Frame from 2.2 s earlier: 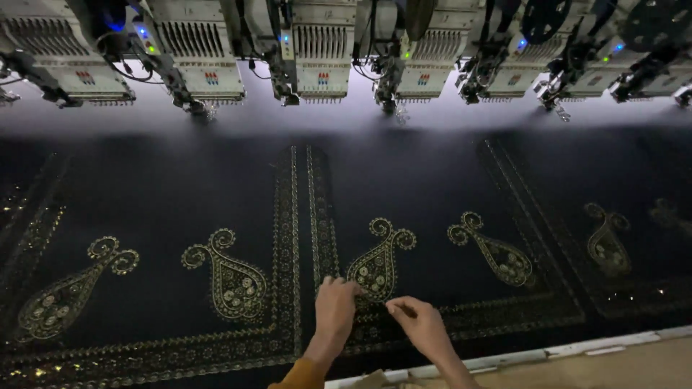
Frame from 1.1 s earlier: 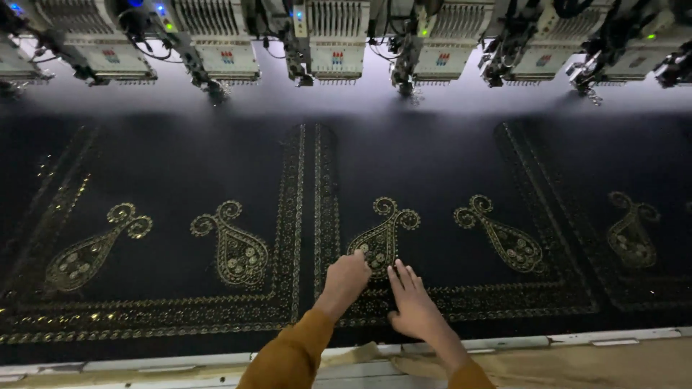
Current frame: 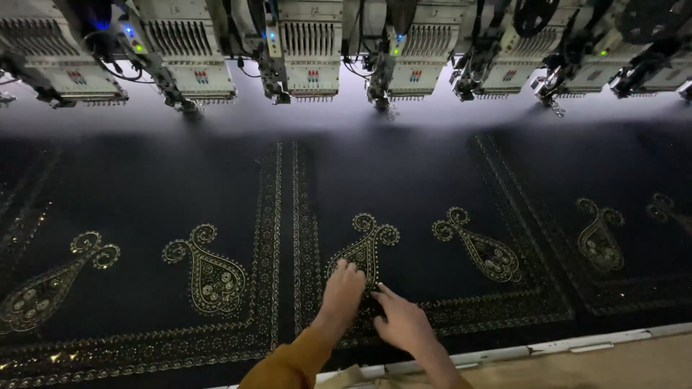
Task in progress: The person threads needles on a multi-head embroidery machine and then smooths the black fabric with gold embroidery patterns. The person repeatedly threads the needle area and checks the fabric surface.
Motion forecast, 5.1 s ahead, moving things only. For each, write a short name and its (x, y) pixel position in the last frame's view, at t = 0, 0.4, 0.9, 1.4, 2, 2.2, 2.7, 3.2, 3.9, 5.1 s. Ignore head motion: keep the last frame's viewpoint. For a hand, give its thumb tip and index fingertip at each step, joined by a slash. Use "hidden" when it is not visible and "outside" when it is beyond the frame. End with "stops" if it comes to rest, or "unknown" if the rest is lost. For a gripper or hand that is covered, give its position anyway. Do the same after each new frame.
left hand: (353, 287)/(359, 281) (364, 285)/(359, 280) (361, 285)/(357, 284) (364, 287)/(357, 282) (365, 283)/(365, 286) (365, 292)/(366, 302) (350, 270)/(352, 284) (367, 272)/(361, 271) (350, 268)/(349, 280) (365, 267)/(351, 268)
right hand: (377, 319)/(374, 294) (378, 309)/(378, 272) (381, 310)/(377, 277) (387, 309)/(378, 277) (382, 311)/(379, 278) (386, 311)/(378, 281) stops

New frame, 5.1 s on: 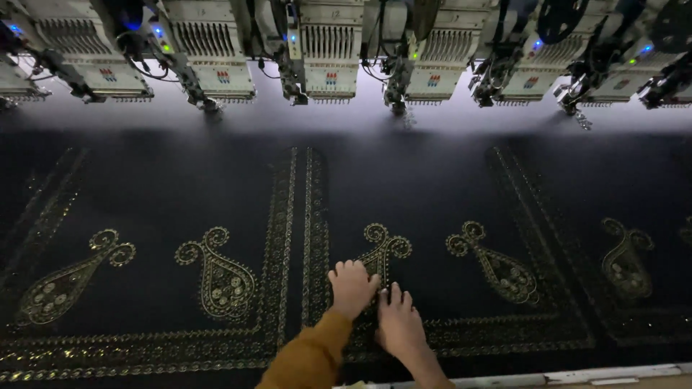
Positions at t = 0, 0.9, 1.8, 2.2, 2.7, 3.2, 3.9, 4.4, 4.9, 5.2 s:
left hand: (376, 275)/(361, 275) (371, 276)/(367, 277) (374, 274)/(370, 275) (368, 289)/(364, 283) (355, 285)/(358, 292) (360, 284)/(361, 288) (357, 283)/(363, 292) (358, 286)/(367, 285) (357, 279)/(363, 281) (341, 275)/(347, 273)
right hand: (376, 331)/(384, 290) (379, 321)/(386, 292) (388, 305)/(377, 269) (379, 310)/(379, 271) (371, 316)/(380, 276) (372, 315)/(379, 278) (379, 317)/(381, 281) (379, 320)/(382, 281) (379, 317)/(384, 281) (382, 293)/(381, 285)

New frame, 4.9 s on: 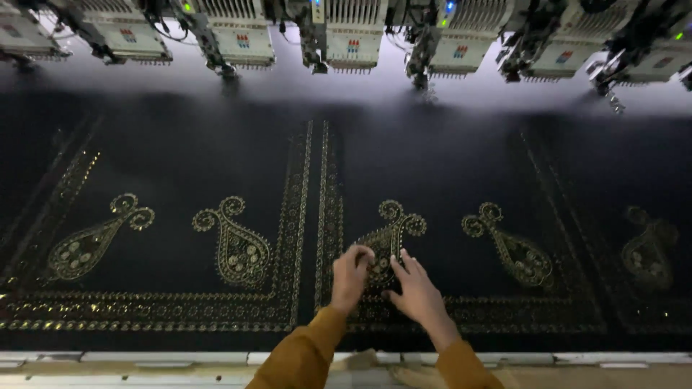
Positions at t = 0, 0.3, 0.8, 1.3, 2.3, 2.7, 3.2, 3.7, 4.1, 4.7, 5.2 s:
left hand: (367, 255)/(373, 257) (352, 249)/(357, 248) (364, 262)/(369, 258) (364, 261)/(369, 258) (373, 267)/(367, 257) (369, 255)/(374, 260) (365, 264)/(376, 257) (368, 262)/(369, 252) (372, 254)/(371, 256) (369, 262)/(369, 264) (370, 256)/(372, 266)
right hand: (386, 293)/(393, 258) (391, 269)/(390, 262) (393, 271)/(391, 268) (396, 269)/(398, 253) (389, 269)/(390, 256) (392, 272)/(391, 258) (395, 273)/(391, 257) (393, 274)/(390, 259) stops

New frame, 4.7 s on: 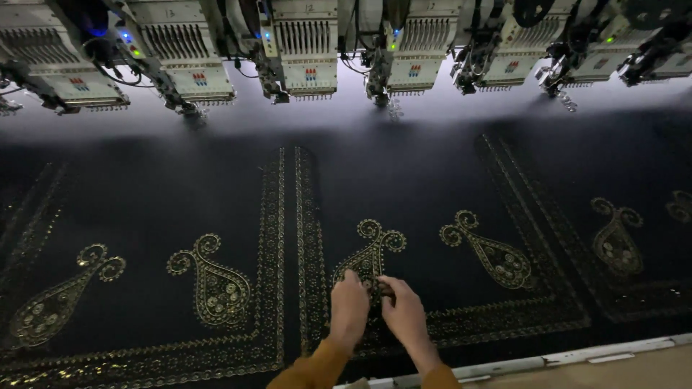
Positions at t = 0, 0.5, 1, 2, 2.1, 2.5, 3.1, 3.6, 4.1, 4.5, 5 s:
left hand: (358, 283)/(358, 286) (358, 278)/(361, 288) (363, 281)/(359, 280) (367, 290)/(367, 292) (367, 286)/(368, 285) (363, 288)/(363, 287) (367, 298)/(368, 291) (376, 289)/(367, 293) (369, 291)/(361, 296) (354, 300)/(354, 309) (351, 310)/(352, 318)
right hand: (388, 297)/(379, 276) (387, 297)/(379, 279) (388, 298)/(380, 277) (390, 300)/(383, 279) (390, 301)/(382, 279) (388, 303)/(380, 280) (385, 306)/(379, 278) (386, 307)/(380, 278) (387, 313)/(380, 280) (387, 313)/(380, 280) (374, 303)/(370, 285)

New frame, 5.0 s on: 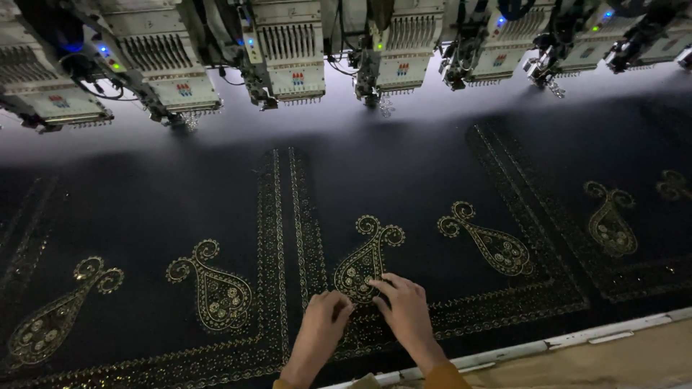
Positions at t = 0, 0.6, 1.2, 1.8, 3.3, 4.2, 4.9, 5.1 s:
loose gold thread: (362, 299) (358, 305) (360, 303) (392, 310) hidden hidden hidden hidden
left hand: (353, 306)/(353, 313) (329, 326)/(332, 324) (338, 296)/(338, 297) (367, 304)/(376, 299) (365, 372)/(359, 330) (380, 323)/(348, 281) (372, 321)/(356, 284) (357, 346)/(346, 306)
right hand: (375, 298)/(370, 281) (386, 286)/(382, 285) (383, 311)/(377, 315) (410, 323)/(405, 333) (411, 307)/(405, 295) (406, 327)/(402, 304) (373, 324)/(368, 298) (384, 336)/(369, 307)

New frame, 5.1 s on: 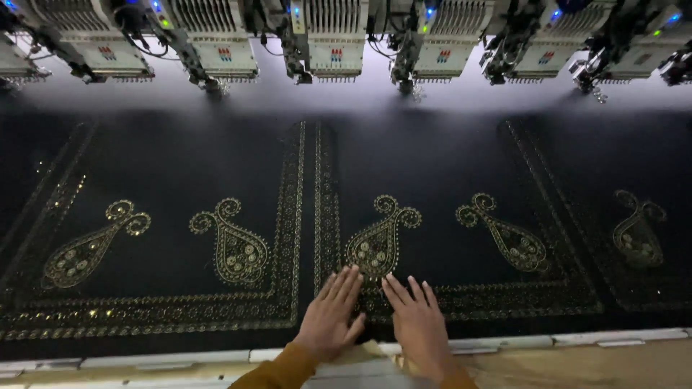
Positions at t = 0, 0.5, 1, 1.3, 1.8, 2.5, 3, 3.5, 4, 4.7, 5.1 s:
loose gold thread: hidden hidden hidden hidden hidden (396, 285) (404, 287) (268, 301) hidden hidden hidden
left hand: (367, 315)/(361, 275) (341, 275)/(348, 250) (353, 268)/(355, 271) (358, 277)/(377, 259) (355, 262)/(359, 262) (385, 283)/(382, 289) (373, 285)/(380, 284) (261, 307)/(267, 307) outside (173, 384)/(165, 360) (220, 286)/(222, 279)
right hand: (394, 310)/(382, 281) (391, 305)/(375, 281) (394, 310)/(373, 283) (391, 308)/(377, 281) (417, 276)/(417, 265) (404, 283)/(416, 292) (408, 291)/(408, 298) (271, 310)/(268, 308) outside (185, 385)/(172, 371) (291, 320)/(288, 301)

